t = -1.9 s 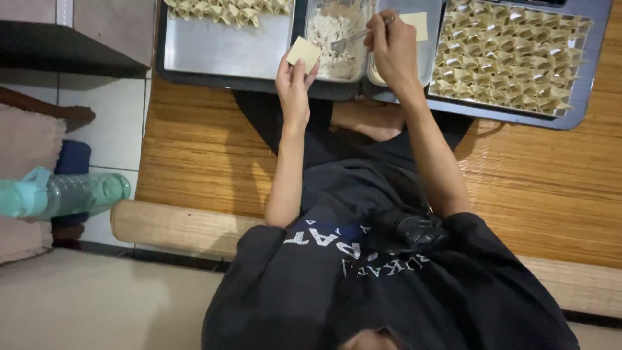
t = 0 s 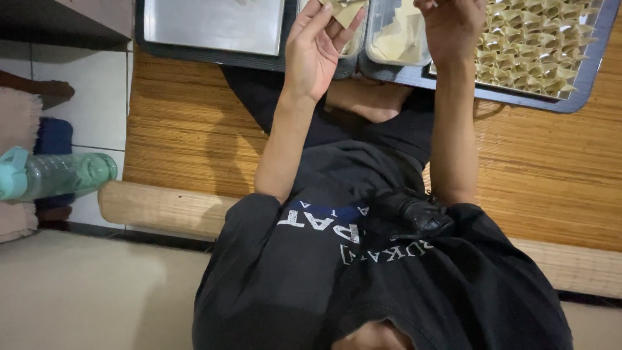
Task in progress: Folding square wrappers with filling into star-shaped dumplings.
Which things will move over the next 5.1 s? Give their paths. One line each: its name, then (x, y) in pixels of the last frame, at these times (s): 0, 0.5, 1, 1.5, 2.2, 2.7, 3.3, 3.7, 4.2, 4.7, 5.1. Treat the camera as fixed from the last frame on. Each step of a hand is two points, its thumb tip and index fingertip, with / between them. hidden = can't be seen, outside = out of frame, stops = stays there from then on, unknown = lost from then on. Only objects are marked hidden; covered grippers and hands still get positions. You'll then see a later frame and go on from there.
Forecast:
square yellow dumpling wrapper: (344, 11) (335, 9) (299, 1) (317, 8) (350, 16) (382, 18) (372, 63) (366, 59) (367, 57) (369, 58) (376, 55)
metal spoon: hidden hidden hidden (352, 40) hidden hidden (359, 25) stops
left hand: (326, 9)/outside (319, 13)/outside (291, 14)/outside (314, 25)/outside (352, 38)/outside (378, 48)/outside (380, 83)/(358, 32) (369, 65)/(352, 33) (372, 63)/(365, 39) (377, 61)/(375, 43) (377, 59)/(377, 42)

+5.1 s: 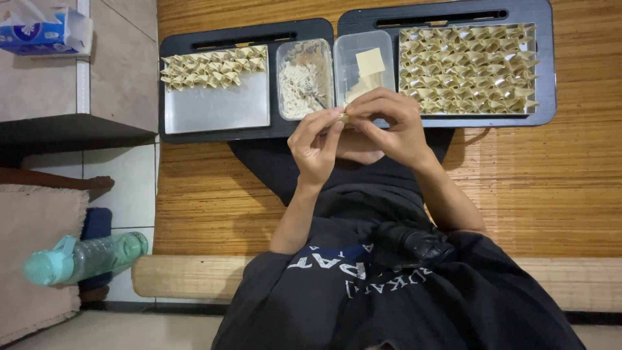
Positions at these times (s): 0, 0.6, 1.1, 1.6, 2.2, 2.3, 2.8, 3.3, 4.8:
square yellow dumpling wrapper: (342, 117) (341, 114) (342, 110) (345, 104) (348, 104) (347, 105) (348, 106) (342, 101) (354, 99)
left hand: (343, 119)/(339, 108) (342, 115)/(340, 107) (337, 117)/(340, 107) (344, 118)/(341, 108) (351, 121)/(346, 108) (350, 121)/(344, 110) (338, 120)/(337, 110) (321, 112)/(319, 99) (362, 106)/(350, 93)
right hand: (352, 118)/(349, 112) (351, 114)/(346, 114) (352, 104)/(346, 106) (350, 99)/(353, 92) (345, 106)/(352, 95) (345, 108)/(352, 95) (354, 108)/(357, 102) (360, 98)/(362, 91) (363, 103)/(362, 93)

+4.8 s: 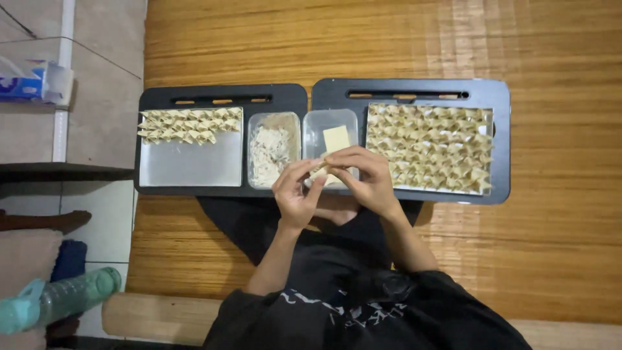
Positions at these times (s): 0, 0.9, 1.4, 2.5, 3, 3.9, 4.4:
square yellow dumpling wrapper: (321, 166) (289, 171) (295, 172) (310, 173) (318, 174) (330, 168) (318, 166)
left hand: (328, 173)/(317, 161) (292, 173)/(285, 167) (291, 173)/(290, 166) (314, 178)/(301, 171) (318, 180)/(305, 172) (325, 192)/(311, 153) (320, 170)/(316, 157)
right hand: (329, 170)/(327, 163) (296, 177)/(293, 172) (301, 175)/(298, 168) (328, 175)/(326, 170) (330, 176)/(332, 168) (336, 169)/(339, 160) (318, 165)/(321, 155)

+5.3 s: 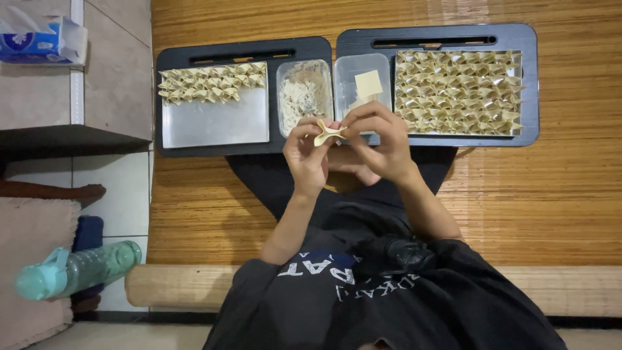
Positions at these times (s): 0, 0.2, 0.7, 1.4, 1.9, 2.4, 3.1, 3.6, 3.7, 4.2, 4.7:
square yellow dumpling wrapper: (328, 133) (329, 136) (336, 128) (338, 133) (337, 132) (339, 130) (345, 140) stops
left hand: (331, 133)/(320, 131) (331, 135)/(323, 135) (337, 138)/(328, 135) (324, 137)/(322, 125) (327, 132)/(332, 124) (325, 132)/(332, 122) (338, 145)/(337, 135) (351, 148)/(346, 137) (352, 148)/(344, 137) (347, 143)/(340, 134) (338, 146)/(335, 133)
right hand: (343, 132)/(345, 135) (344, 133)/(340, 133) (350, 127)/(347, 119) (352, 134)/(349, 125) (350, 136)/(349, 123) (357, 129)/(356, 112) (352, 144)/(351, 133) (357, 143)/(358, 132) (357, 143)/(358, 134) (355, 140)/(357, 123) (351, 142)/(356, 134)

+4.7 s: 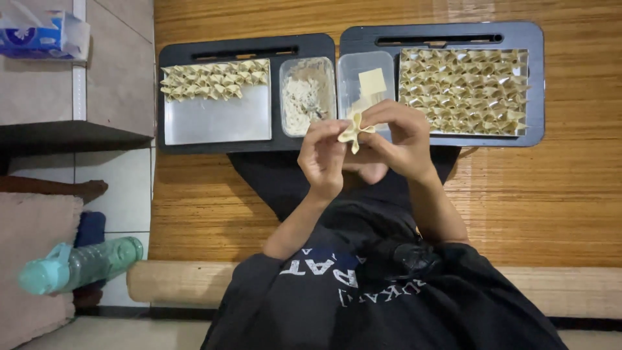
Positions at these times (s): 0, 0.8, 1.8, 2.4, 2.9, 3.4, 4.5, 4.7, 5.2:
square yellow dumpling wrapper: (356, 132) (353, 130) (354, 138) (331, 129) (336, 124) (338, 124) (336, 117) (334, 118) (334, 108)
left hand: (343, 139)/(341, 125) (352, 135)/(342, 127) (354, 140)/(350, 131) (331, 131)/(330, 127) (335, 129)/(333, 124) (337, 127)/(336, 122) (334, 120)/(332, 115) (332, 120)/(331, 115) (330, 109)/(329, 104)
right hand: (356, 135)/(362, 128) (358, 135)/(362, 120) (356, 139)/(357, 131) (375, 136)/(382, 112) unknown

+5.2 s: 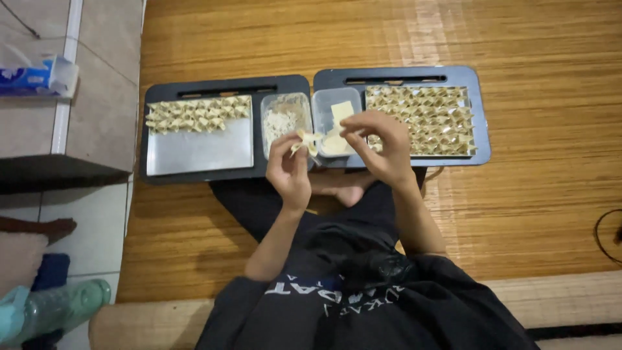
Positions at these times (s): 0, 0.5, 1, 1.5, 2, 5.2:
square yellow dumpling wrapper: (306, 143) (322, 125) (326, 137) (318, 134) (324, 142) hidden
left hand: (303, 144)/(302, 139) (322, 131)/(316, 123) (327, 144)/(321, 137) (317, 140)/(314, 133) (322, 146)/(316, 132) (249, 151)/(238, 137)
right hand: (342, 138)/(342, 124) (332, 132)/(335, 112) (330, 140)/(329, 131) (319, 146)/(325, 133) (328, 143)/(330, 137) unknown

